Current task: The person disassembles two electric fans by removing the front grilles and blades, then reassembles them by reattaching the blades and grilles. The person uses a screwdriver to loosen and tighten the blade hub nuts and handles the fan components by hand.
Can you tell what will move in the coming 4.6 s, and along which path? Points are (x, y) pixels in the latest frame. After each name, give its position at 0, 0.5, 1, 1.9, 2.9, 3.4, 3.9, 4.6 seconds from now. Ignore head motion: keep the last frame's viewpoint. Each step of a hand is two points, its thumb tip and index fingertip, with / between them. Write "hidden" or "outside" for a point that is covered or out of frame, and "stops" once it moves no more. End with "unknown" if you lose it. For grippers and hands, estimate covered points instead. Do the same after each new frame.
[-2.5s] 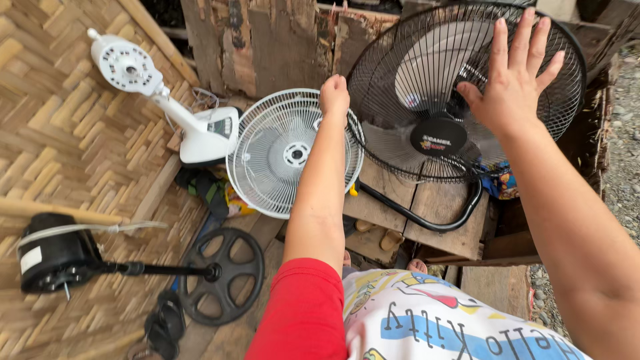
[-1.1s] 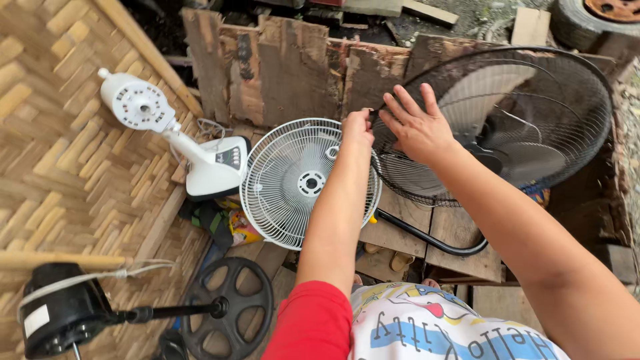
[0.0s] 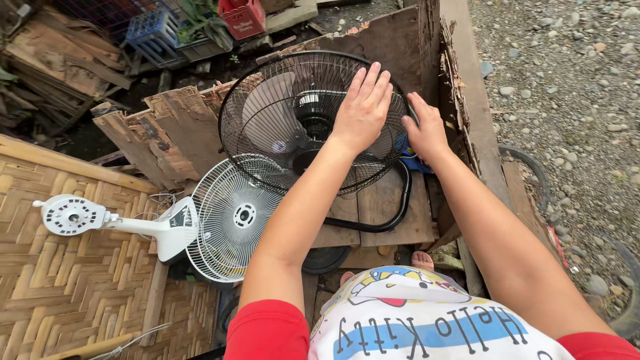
black front fan grille: (305, 135) (327, 139) (324, 141) (347, 136) (346, 141) (350, 137) (351, 141) (383, 133)
black floor fan with rear grille: (317, 112) (328, 115) (323, 119) (352, 111) (352, 114) (358, 109) (363, 110) (386, 96)
left hand: (381, 106)/(387, 84) (403, 99)/(406, 82) (394, 103)/(400, 88) (405, 183)/(411, 178) (356, 188)/(368, 178) (359, 188)/(365, 182) (359, 188)/(366, 184) (375, 190)/(373, 186)
right hand: (404, 120)/(410, 94) (425, 77)/(409, 86) (430, 84)/(419, 88) (441, 159)/(431, 159) (425, 164)/(419, 166) (423, 159)/(413, 166) (419, 176)/(411, 177) (407, 178)/(381, 180)

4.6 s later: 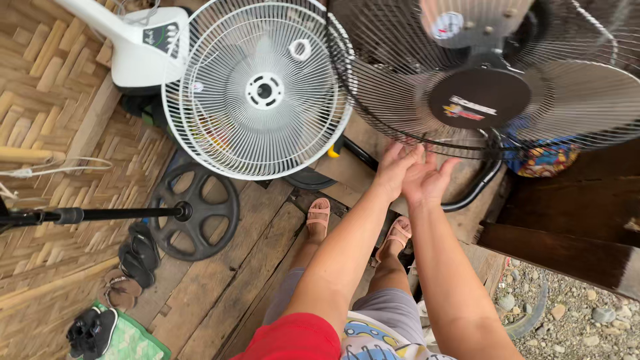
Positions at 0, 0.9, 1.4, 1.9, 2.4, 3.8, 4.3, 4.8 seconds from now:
black front fan grille: (480, 85) (510, 75) (524, 76) (464, 82) (464, 59) (456, 60) (438, 55) (270, 11)
black floor fan with rear grille: (520, 35) (527, 32) (546, 28) (488, 41) (517, 22) (496, 10) stops
left hand: (416, 148)/(413, 140) (374, 109)/(388, 113) (382, 126)/(386, 118) (327, 78)/(341, 72) (335, 26)/(319, 23) (338, 23)/(315, 24) (309, 32)/(299, 39) (179, 83)/(189, 89)
right hand: (461, 159)/(427, 140) (487, 158)/(432, 147) (489, 159)/(435, 145) (514, 159)/(463, 149) (581, 113)/(528, 99) (563, 104)/(559, 111) (570, 90)/(578, 99) outside

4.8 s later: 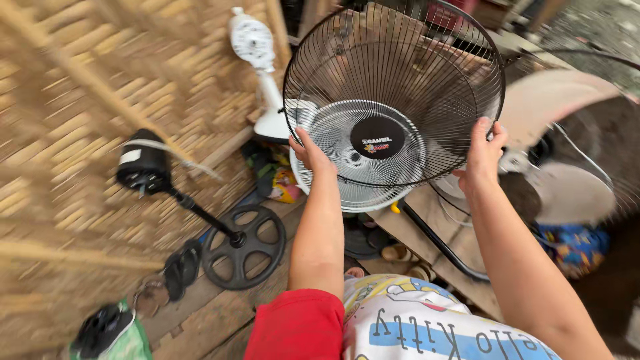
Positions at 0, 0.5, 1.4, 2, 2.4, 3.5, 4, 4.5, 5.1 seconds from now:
black front fan grille: (388, 108) (343, 119) (344, 156) (384, 159) (387, 159) (344, 167) stops
yellow and black screwdriver: (397, 206) (397, 206) (397, 206) (397, 206) (397, 206) (397, 206) (397, 206) (429, 191) (403, 197)
left hand: (297, 129)/(291, 137) (249, 174)/(266, 154) (298, 198)/(292, 186) (331, 185)/(326, 175) (336, 181)/(324, 166) (428, 187)/(425, 187) (398, 245)/(400, 230) (403, 242)/(403, 240) (399, 241)/(406, 239)
right hand: (484, 120)/(497, 124) (460, 86)/(426, 96) (416, 161)/(417, 149) (410, 189)/(410, 171) (420, 198)/(422, 182) (495, 216)/(491, 208) (444, 248)/(443, 235) (431, 246)/(436, 229) (425, 251)/(427, 223)

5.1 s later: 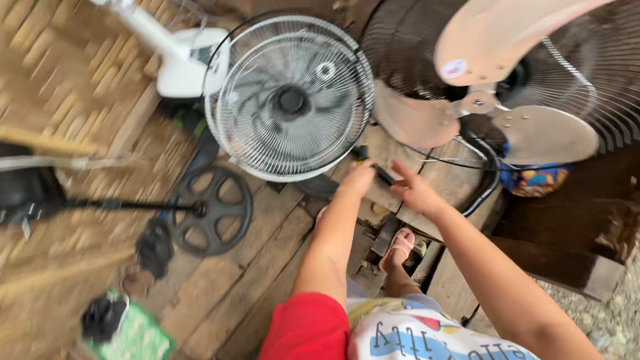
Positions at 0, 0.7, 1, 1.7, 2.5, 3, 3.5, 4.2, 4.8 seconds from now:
black floor fan with rear grille: (510, 78) (510, 78) (510, 78) (510, 78) (483, 129) (484, 118) (475, 118) (502, 117) (549, 150)
metal three-blade fan propeller: (478, 102) (478, 102) (478, 102) (439, 141) (431, 148) (431, 139) (423, 138) (437, 129) (464, 150)
yellow and black screwdriver: (360, 154) (384, 204) (498, 209) outside outside outside outside outside outside
left hand: (368, 178)/(375, 175) (403, 137)/(404, 128) (437, 139)/(439, 131) (431, 141)/(425, 135) (433, 140)/(428, 140) (446, 136)/(430, 132) (438, 140)/(425, 138) (435, 136)/(424, 119) (448, 169)/(449, 153)
right hand: (392, 192)/(394, 162) (400, 154)/(403, 118) (460, 146)/(482, 123) outside outside (639, 120)/outside (602, 179)/(619, 151) outside outside

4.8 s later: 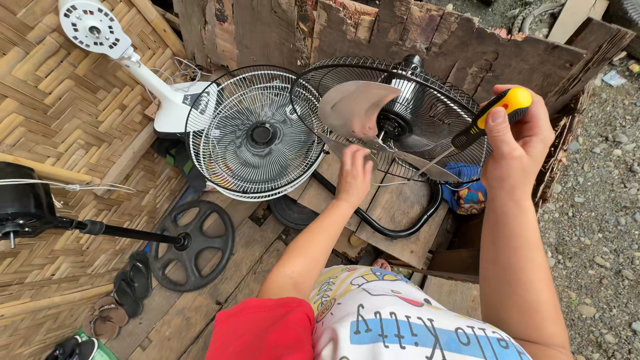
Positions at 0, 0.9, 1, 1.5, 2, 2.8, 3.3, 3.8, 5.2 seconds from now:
metal three-blade fan propeller: (372, 140) (377, 149) (380, 149) (366, 151) (374, 150) (370, 150) (369, 158) (368, 155) (371, 149)
yellow and black screwdriver: (470, 135) (459, 138) (458, 139) (454, 141) (472, 125) (441, 127) (429, 133) (433, 132) (434, 119)
left hand: (370, 161)/(365, 146) (383, 172)/(388, 152) (381, 175)/(388, 152) (358, 146)/(355, 139) (371, 152)/(377, 150) (373, 152)/(375, 149) (365, 154)/(377, 153) (366, 155)/(377, 151) (366, 141)/(378, 147)
right hand: (493, 106)/(500, 95) (493, 115)/(495, 102) (492, 115)/(491, 103) (487, 120)/(487, 106) (509, 111)/(518, 100) (451, 124)/(478, 110) (432, 130)/(455, 113) (439, 131)/(458, 112) (431, 93)/(472, 102)

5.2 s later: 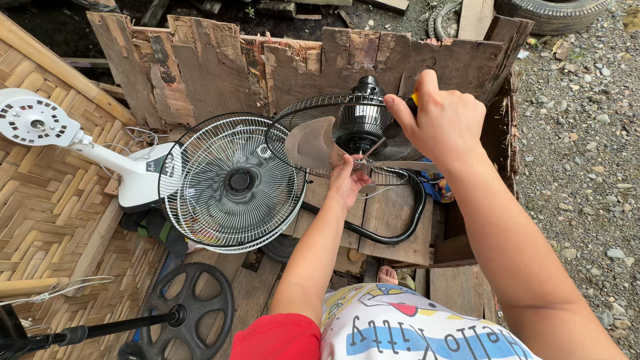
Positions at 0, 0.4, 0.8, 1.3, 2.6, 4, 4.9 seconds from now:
yellow and black screwdriver: (397, 122) (387, 131) (375, 140) (377, 111) (391, 108) (387, 105) (386, 108)
left hand: (346, 156)/(361, 157) (334, 154)/(364, 157) (328, 153)/(362, 157) (325, 147)/(357, 148) stops
right hand: (386, 98)/(427, 95) (381, 99)/(421, 109) (373, 114)/(394, 112) (375, 111)/(374, 89) (393, 108)/(395, 73) (382, 104)/(394, 68) (386, 107)/(391, 82)

